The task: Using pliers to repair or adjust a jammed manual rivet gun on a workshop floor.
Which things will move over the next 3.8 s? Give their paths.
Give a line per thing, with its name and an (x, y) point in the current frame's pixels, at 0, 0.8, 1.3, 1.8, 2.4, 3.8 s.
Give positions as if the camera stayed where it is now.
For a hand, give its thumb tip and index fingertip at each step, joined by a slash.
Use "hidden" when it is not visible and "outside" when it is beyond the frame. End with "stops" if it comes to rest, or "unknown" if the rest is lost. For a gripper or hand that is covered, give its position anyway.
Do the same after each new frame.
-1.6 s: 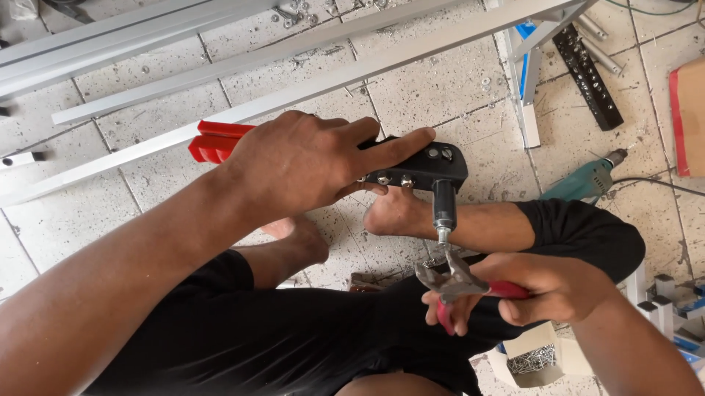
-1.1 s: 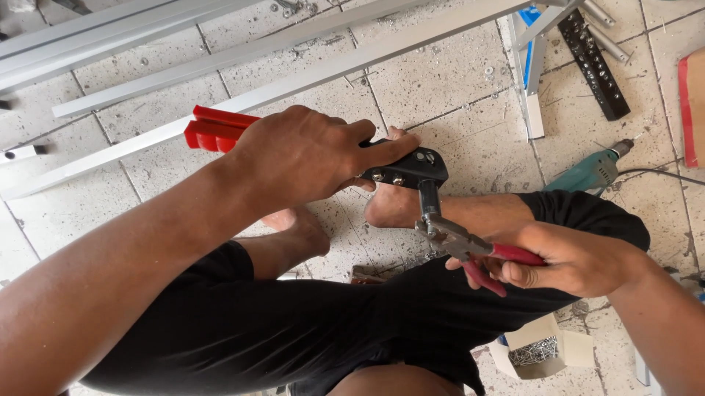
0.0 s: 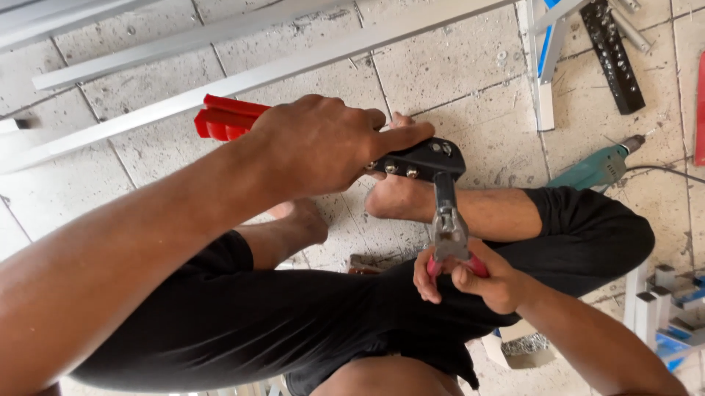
black rivet gun with red handles: (369, 152) (283, 120) (308, 111) (394, 92) (664, 131) (514, 134)
red-handled pliers: (452, 247) (492, 166) (520, 148) stops
left hand: (353, 156)/(422, 127) (316, 148)/(340, 99) (342, 133)/(363, 80) (417, 121)/(427, 85) (678, 151)/(659, 132) (511, 171)/(553, 141)
right hand: (456, 277)/(428, 284) (498, 187)/(499, 201) (574, 113)/(574, 106) (583, 301)/(586, 301) (512, 327)/(517, 325) (631, 185)/(645, 175)

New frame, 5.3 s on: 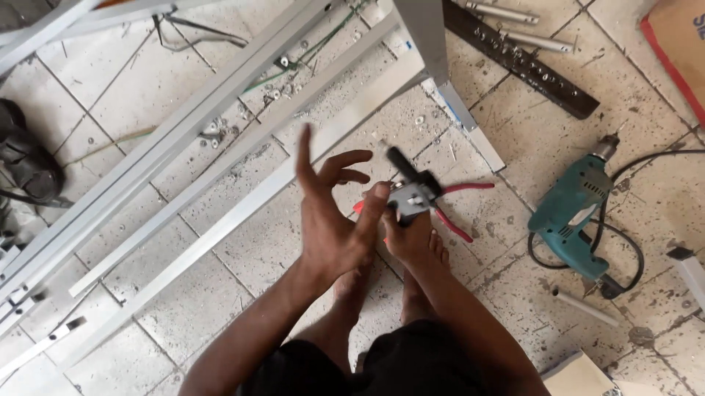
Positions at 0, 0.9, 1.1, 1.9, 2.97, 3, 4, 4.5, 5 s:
black rivet gun with red handles: (399, 202) (415, 179) (422, 173) (428, 168) (440, 171) stops
left hand: (389, 188)/(313, 130) (458, 173)/(372, 105) (471, 171)/(378, 104) (472, 164)/(383, 106) (442, 161)/(381, 94) (443, 162)/(382, 93) (432, 152)/(373, 93) (425, 149)/(376, 97) (426, 146)/(377, 96)
right hand: (381, 196)/(389, 202) (414, 200)/(410, 180) (437, 212)/(424, 188) (407, 242)/(406, 212) (406, 207)/(395, 206) (403, 208)/(394, 201) (415, 218)/(412, 213) (408, 225)/(398, 212) (411, 213)/(402, 206)

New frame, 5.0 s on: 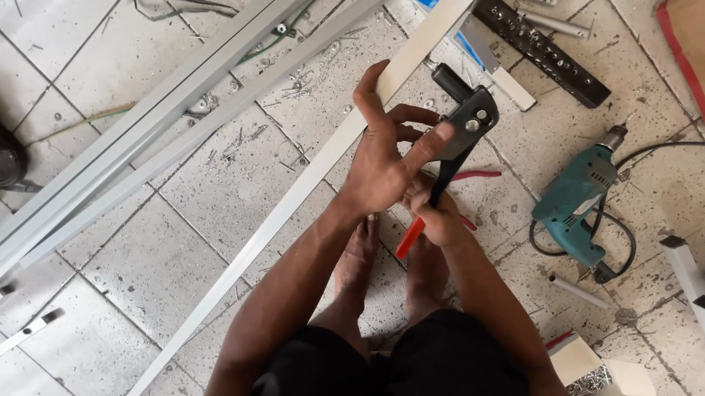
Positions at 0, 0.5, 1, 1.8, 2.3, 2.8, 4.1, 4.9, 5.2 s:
black rivet gun with red handles: (446, 148) (429, 143) (438, 139) (449, 141) (429, 139) (428, 138) (453, 193) (383, 242) (472, 202)
red-handled pliers: (460, 192) (460, 192) (460, 192) (460, 192) (460, 192) (460, 192) hidden (506, 234) (639, 308)
left hand: (444, 128)/(384, 67) (475, 151)/(383, 69) (471, 142)/(383, 68) (471, 136)/(386, 66) (461, 136)/(383, 59) (473, 126)/(386, 60) (490, 201)/(476, 179) (391, 257)/(464, 116) (525, 207)/(576, 156)
right hand: (412, 195)/(403, 187) (401, 208)/(393, 170) (475, 239)/(443, 176) (449, 227)/(434, 181) (403, 188)/(397, 180) (409, 185)/(405, 192) (450, 186)/(472, 163) (514, 220)/(489, 220) (621, 301)/(582, 261)

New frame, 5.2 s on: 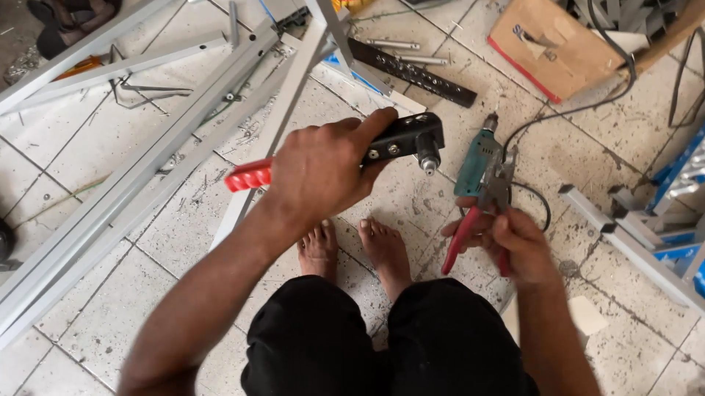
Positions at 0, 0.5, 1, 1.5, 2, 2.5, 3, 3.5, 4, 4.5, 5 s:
black rivet gun with red handles: (352, 152) (351, 126) (351, 129) (353, 138) (348, 186) (348, 227) (366, 178) (357, 172) (372, 171) (356, 186) (361, 199)
red-handled pliers: (488, 209) (510, 213) (506, 212) (495, 226) (452, 260) (433, 279) (453, 250) (465, 237) (470, 253) (480, 286) (484, 290)
left hand: (383, 149)/(386, 110) (378, 134)/(410, 98) (379, 133)/(415, 100) (386, 161)/(401, 135) (375, 206)/(392, 184) (369, 239)/(386, 221) (392, 204)/(395, 186) (385, 195)/(387, 178) (370, 202)/(384, 189) (365, 228)/(383, 205) (380, 237)/(395, 215)
right hand: (494, 224)/(464, 209) (515, 238)/(472, 237) (524, 242)/(488, 251) (500, 259)/(500, 276) (449, 309)/(457, 310) (428, 327)/(428, 330) (447, 319)/(465, 322) (476, 289)/(443, 305) (508, 333)/(470, 334) (529, 350)/(482, 355) (503, 367)/(477, 382)

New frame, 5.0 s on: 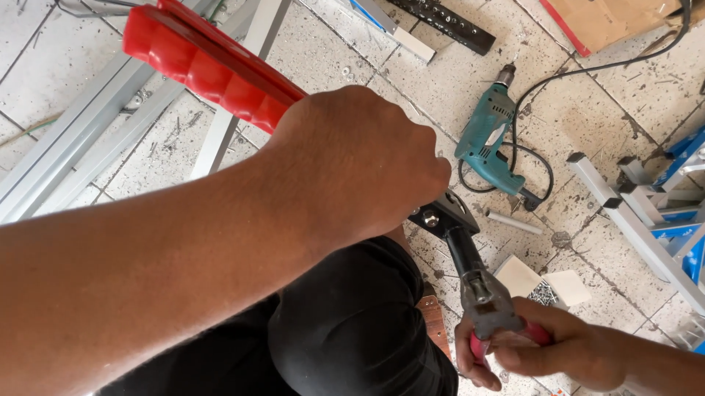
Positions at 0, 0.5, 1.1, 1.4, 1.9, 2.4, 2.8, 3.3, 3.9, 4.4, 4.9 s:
black rivet gun with red handles: (336, 148) (349, 156) (352, 196) (355, 203) (379, 204) (401, 191) (395, 189) (380, 160) (390, 165) (388, 151) (379, 143)
red-handled pliers: (493, 316) (477, 335) (428, 343) (430, 340) (447, 322) (476, 282) (471, 258) (452, 195) (424, 209) stops
left hand: (360, 200)/(381, 169) (360, 219)/(381, 182) (358, 239)/(375, 216) (378, 225)/(376, 211) (398, 224)/(399, 208) (411, 211)/(412, 189) (406, 198)/(408, 182) (409, 185)/(389, 159) (423, 193)/(400, 176) (424, 178)/(388, 172) (405, 166)/(386, 158)
right hand: (499, 353)/(467, 357) (467, 388)/(454, 369) outside/(404, 372) (407, 392)/(406, 374) (405, 375)/(406, 359) (419, 333)/(417, 320) (428, 307)/(404, 295) (442, 214)/(446, 212) (508, 244)/(522, 242) (525, 284)/(527, 282) (531, 281)/(543, 272)

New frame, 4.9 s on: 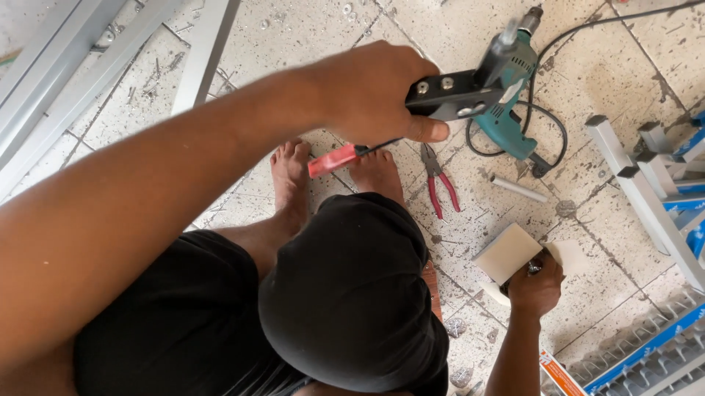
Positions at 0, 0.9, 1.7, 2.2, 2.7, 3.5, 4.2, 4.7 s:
black rivet gun with red handles: (408, 105) (368, 88) (350, 52) (351, 45) (348, 38) (334, 17) outside (323, 2)
left hand: (436, 134)/(413, 123) (384, 70)/(366, 70) outside outside outside outside outside outside
right hand: (532, 257)/(546, 250) (372, 132)/(372, 107) (334, 58)/(338, 41) (335, 52)/(338, 35) (332, 49)/(336, 34) (334, 37)/(339, 23) (360, 78)/(353, 49) (304, 113)/(284, 77)

